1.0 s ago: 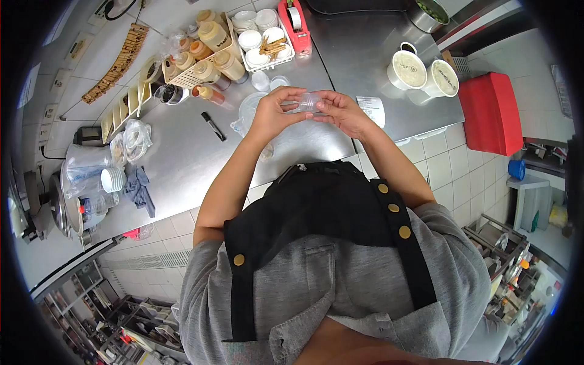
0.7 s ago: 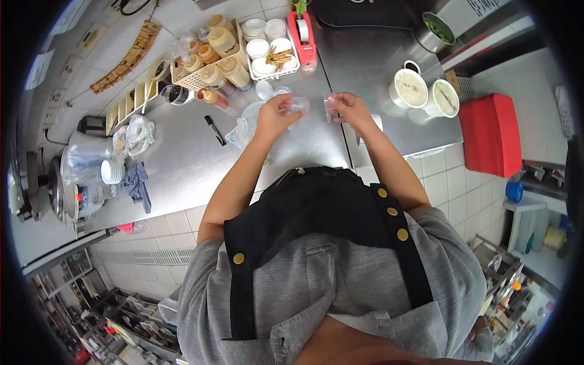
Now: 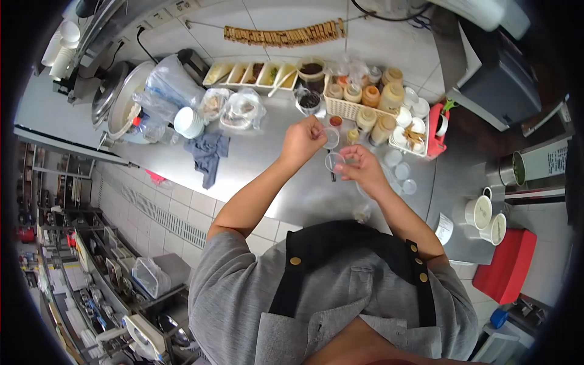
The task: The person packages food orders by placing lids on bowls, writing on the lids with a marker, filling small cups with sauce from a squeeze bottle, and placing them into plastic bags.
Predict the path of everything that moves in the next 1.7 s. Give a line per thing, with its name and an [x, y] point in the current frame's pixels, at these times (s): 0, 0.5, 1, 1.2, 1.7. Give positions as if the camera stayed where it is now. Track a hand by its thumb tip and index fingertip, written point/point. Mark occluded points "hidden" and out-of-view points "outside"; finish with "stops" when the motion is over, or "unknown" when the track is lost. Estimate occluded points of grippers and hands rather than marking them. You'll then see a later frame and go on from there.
small clear plastic cup: [329, 138] [284, 88] stops
small clear plastic cup: [335, 162] [329, 124] [321, 129] stops
condiment serving spoon: [276, 78] [265, 59] [264, 59] [264, 58] [276, 75]
left hand: [324, 134]/[323, 130] [268, 70]/[267, 72] [269, 74]/[269, 73] [264, 71]/[264, 71] [273, 81]/[273, 82]
right hand: [343, 159]/[343, 155] [327, 121]/[329, 120] [319, 127]/[319, 125] stops

